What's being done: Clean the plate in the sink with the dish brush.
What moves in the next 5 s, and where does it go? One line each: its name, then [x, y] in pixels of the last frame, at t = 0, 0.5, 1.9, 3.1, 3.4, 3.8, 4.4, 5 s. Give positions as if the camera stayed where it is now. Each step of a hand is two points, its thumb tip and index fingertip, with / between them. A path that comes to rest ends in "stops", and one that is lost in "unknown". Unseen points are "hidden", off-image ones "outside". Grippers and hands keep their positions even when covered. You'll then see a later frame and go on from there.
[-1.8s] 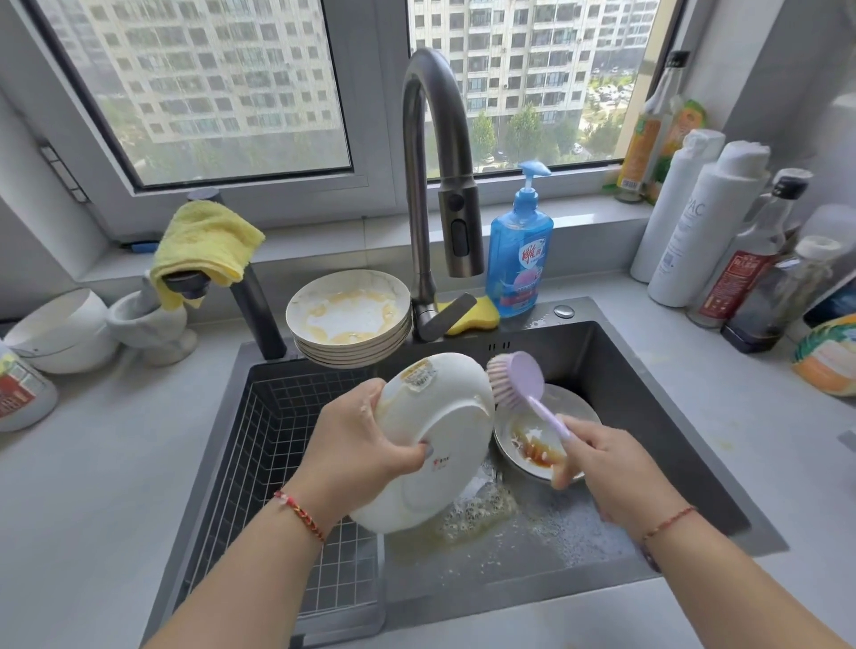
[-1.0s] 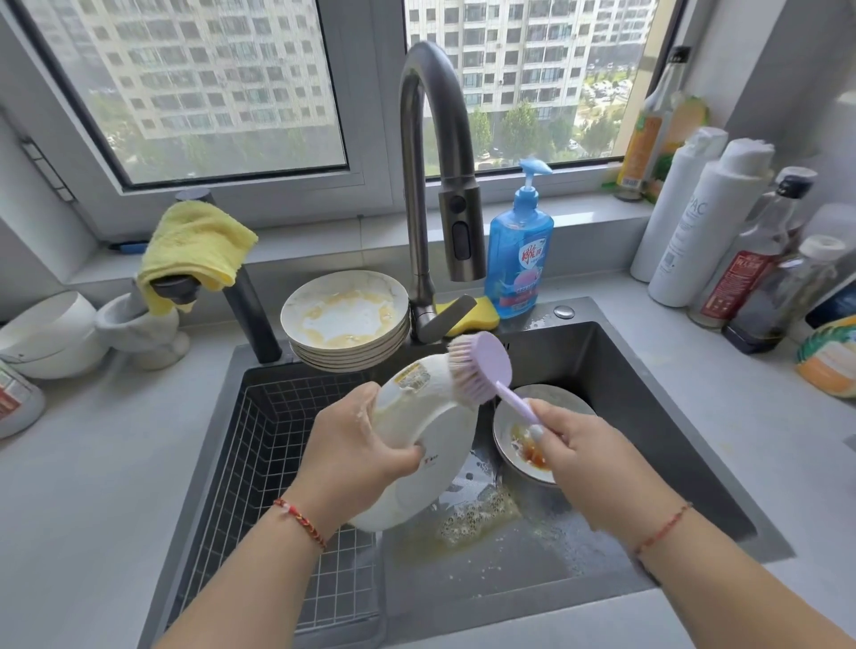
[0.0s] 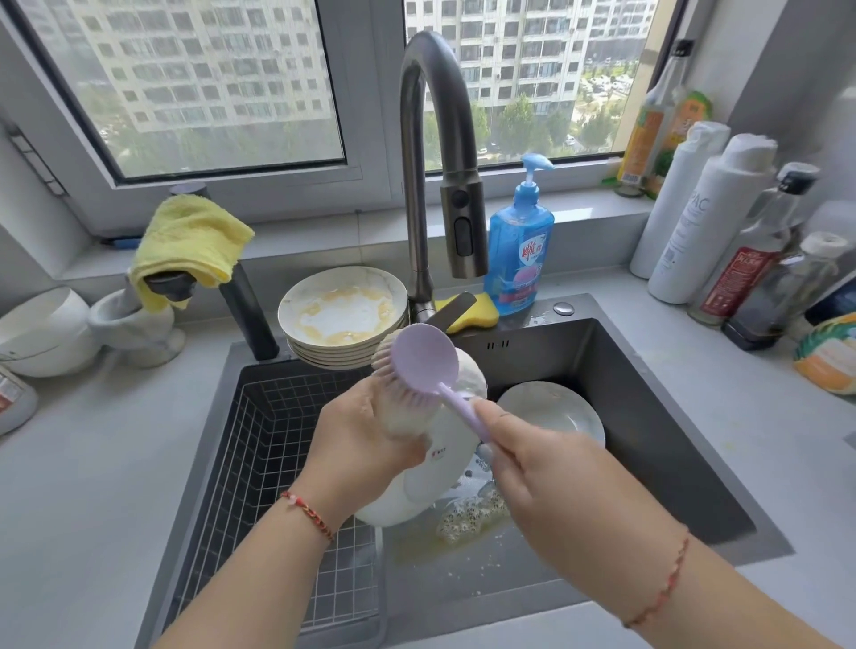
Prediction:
purple dish brush: [455, 400] [523, 422] [546, 416] [508, 397] [512, 412] [507, 426] [494, 480] [511, 425]
white plate with sticker underneath: [431, 444] [417, 406] [433, 424] [430, 433] [420, 436] [414, 439] [401, 438] [419, 452]
left hand: [423, 441]/[409, 406] [416, 416]/[382, 380] [430, 439]/[400, 410] [436, 445]/[396, 407] [414, 428]/[379, 397] [417, 428]/[372, 397] [394, 430]/[356, 408] [405, 443]/[373, 420]
right hand: [486, 432]/[436, 386] [521, 449]/[526, 472] [573, 436]/[550, 424] [533, 433]/[510, 445] [536, 446]/[514, 403] [543, 450]/[518, 423] [542, 503]/[511, 479] [551, 442]/[525, 427]

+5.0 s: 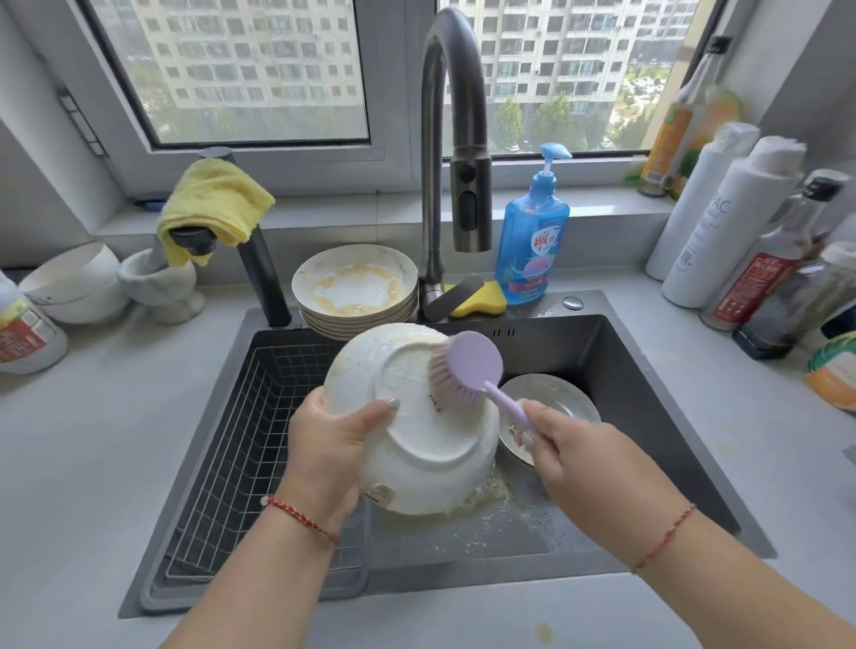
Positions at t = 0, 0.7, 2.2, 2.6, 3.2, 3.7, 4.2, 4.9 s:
purple dish brush: [500, 397] [521, 370] [546, 418] [577, 428] [624, 448] [648, 458] [653, 448] [644, 449]
white plate with sticker underneath: [412, 418] [422, 416] [360, 268] [350, 278] stops
left hand: [398, 407]/[371, 384] [418, 428]/[382, 380] [356, 298]/[344, 283] [346, 322]/[352, 321] [350, 315]/[371, 322] [469, 417]/[471, 411] [511, 456]/[519, 455] [518, 438]/[518, 438]
right hand: [536, 416]/[514, 401] [545, 393]/[516, 397] [574, 436]/[544, 421] [599, 453]/[574, 456] [649, 473]/[625, 472] [670, 480]/[643, 475] [676, 469]/[649, 453] [665, 471]/[642, 464]

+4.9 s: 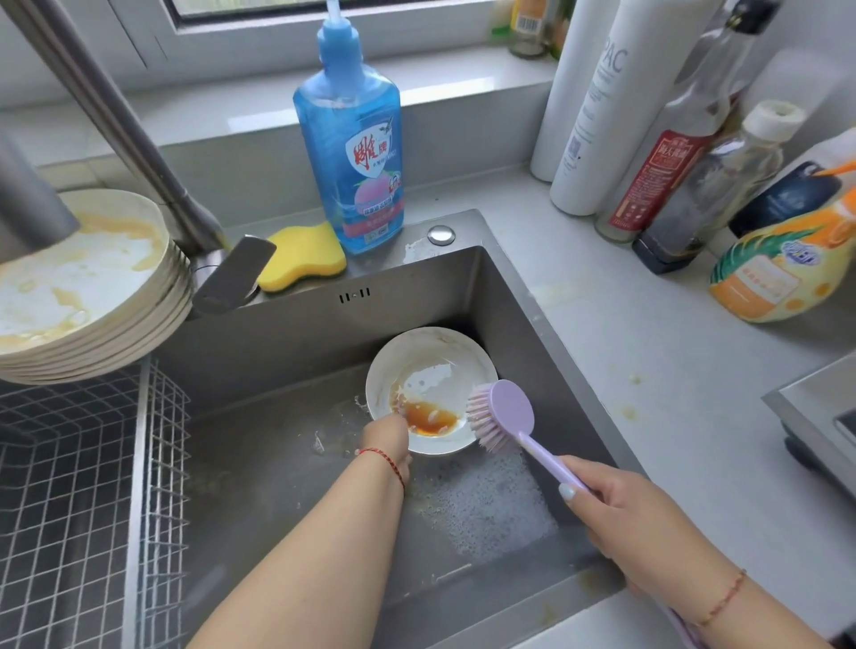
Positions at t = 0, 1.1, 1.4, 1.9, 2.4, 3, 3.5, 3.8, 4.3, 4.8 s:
purple dish brush: [535, 450] [440, 494] [354, 466] [306, 595] [421, 489] [410, 474] [352, 432] [337, 609] [402, 502] [378, 428]
white plate with brown sauce stain: [432, 389] [387, 423] [357, 493] [285, 522] [300, 528] [293, 520] [305, 516] [280, 496] [283, 506] [298, 511]
left hand: [399, 425]/[402, 419] [315, 422]/[341, 409] [275, 470]/[310, 455] [216, 502]/[253, 469] [206, 504]/[254, 469] [198, 486]/[246, 457] [190, 489]/[262, 461] [163, 475]/[237, 451] [171, 477]/[236, 458] [188, 476]/[253, 458]
right hand: [562, 478]/[533, 474] [476, 515]/[416, 478] [385, 487]/[347, 450] [340, 596]/[346, 627] [456, 509]/[431, 489] [455, 499]/[400, 452] [390, 460]/[329, 412] [385, 612]/outside [437, 519]/[386, 484] [418, 453]/[365, 404]

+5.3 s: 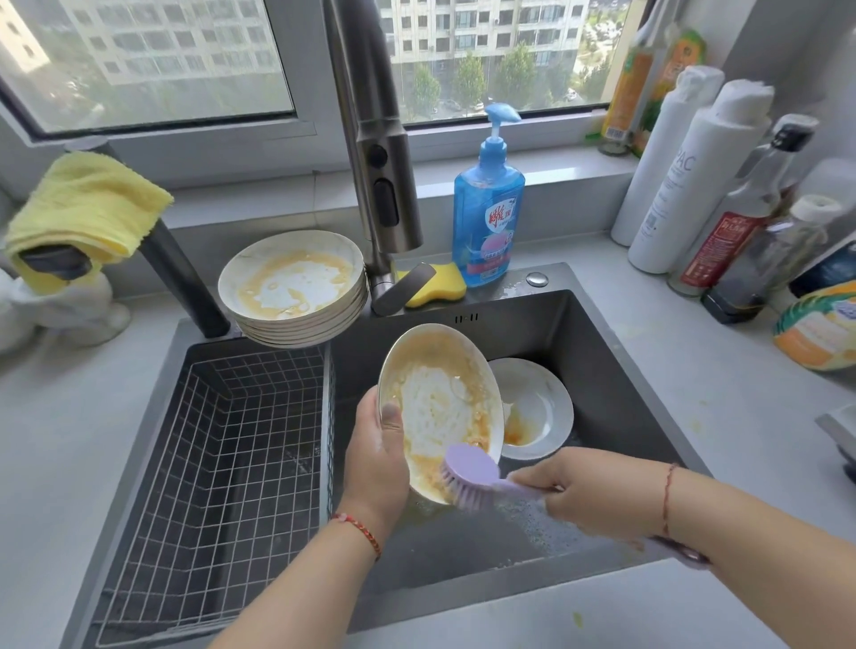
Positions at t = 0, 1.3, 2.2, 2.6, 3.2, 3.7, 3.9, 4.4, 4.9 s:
purple dish brush: [503, 486] [542, 454] [454, 451] [488, 421] [537, 424] [542, 387] [513, 353] [520, 363] [443, 429]
white plate with brown sauce stain: [440, 412] [457, 461] [431, 452] [435, 450] [429, 418] [444, 418] [453, 456] [436, 443] [419, 440]
left hand: [392, 398]/[398, 380] [468, 572]/[461, 504] [427, 449]/[413, 412] [437, 449]/[411, 432] [428, 437]/[396, 413] [432, 448]/[388, 397] [446, 468]/[409, 423] [432, 454]/[396, 430] [417, 405]/[391, 373]
right hand: [552, 492]/[503, 502] [511, 475]/[507, 473] [486, 490]/[453, 448] [522, 456]/[489, 410] [540, 452]/[534, 459] [502, 430]/[516, 409] [502, 444]/[514, 387] [538, 397]/[525, 367] [479, 477]/[443, 432]

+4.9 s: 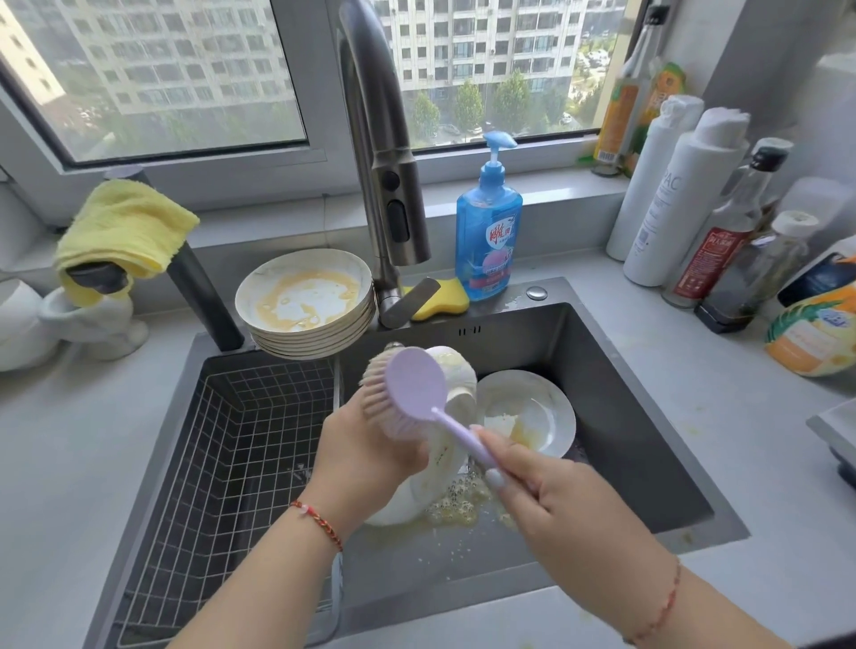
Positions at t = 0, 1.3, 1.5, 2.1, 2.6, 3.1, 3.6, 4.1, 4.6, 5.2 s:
purple dish brush: [451, 426] [525, 430] [535, 411] [502, 346] [523, 388] [467, 369] [434, 382] [506, 388] [499, 344] [505, 365]
white plate with brown sauce stain: [428, 442] [444, 394] [444, 399] [447, 439] [416, 416] [414, 427] [411, 418] [409, 383] [430, 430] [385, 417]
left hand: [426, 408]/[401, 379] [448, 412]/[403, 374] [447, 425]/[393, 379] [442, 444]/[412, 396] [418, 426]/[383, 402] [416, 428]/[385, 408] [409, 423]/[388, 386] [403, 398]/[365, 360] [409, 431]/[379, 386] [383, 423]/[351, 390]
right hand: [485, 470]/[451, 428] [498, 422]/[491, 436] [502, 414]/[505, 423] [492, 427]/[503, 371] [545, 403]/[520, 391] [499, 404]/[462, 372] [469, 413]/[432, 373] [479, 401]/[495, 417] [479, 414]/[505, 373] [524, 382]/[512, 385]

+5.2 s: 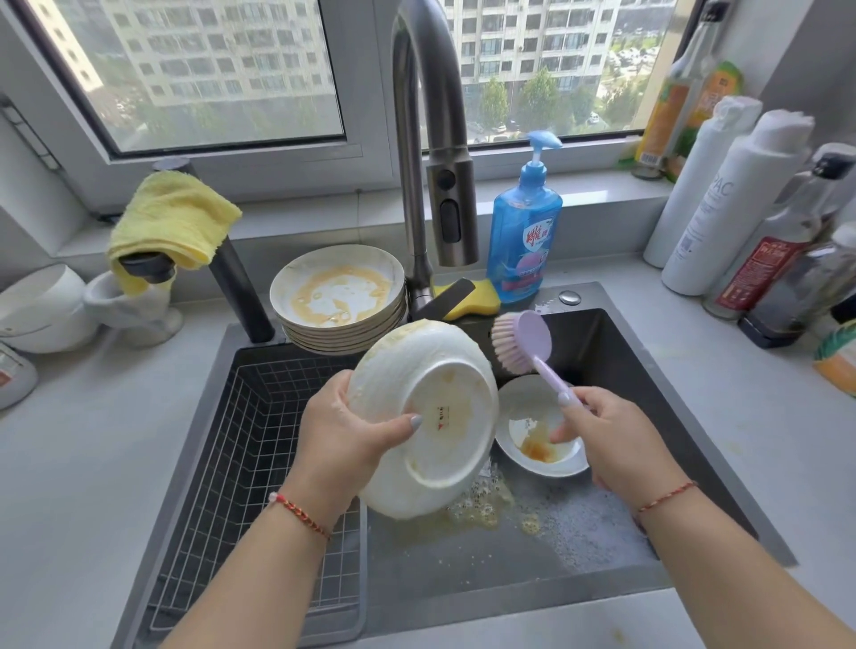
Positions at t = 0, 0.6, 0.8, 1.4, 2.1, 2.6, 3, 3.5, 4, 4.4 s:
purple dish brush: [546, 372] [520, 375] [505, 371] [486, 380] [485, 370] [474, 434] [510, 396] [533, 422] [527, 431] [535, 428]
white plate with brown sauce stain: [423, 419] [419, 424] [411, 418] [419, 411] [414, 404] [381, 387] [381, 380] [350, 367] [334, 270] [325, 272]
left hand: [421, 425]/[389, 390] [419, 422]/[383, 389] [411, 412]/[373, 384] [411, 401]/[381, 376] [415, 396]/[377, 370] [375, 376]/[352, 353] [352, 363]/[347, 347] [330, 351]/[316, 325] [326, 317]/[306, 288] [340, 327]/[327, 311]
right hand: [565, 391]/[551, 393] [541, 402]/[517, 404] [533, 411]/[509, 397] [518, 413]/[495, 384] [517, 401]/[499, 391] [508, 477]/[486, 453] [542, 443]/[513, 414] [563, 465]/[532, 440] [554, 470]/[535, 434] [566, 464]/[551, 432]

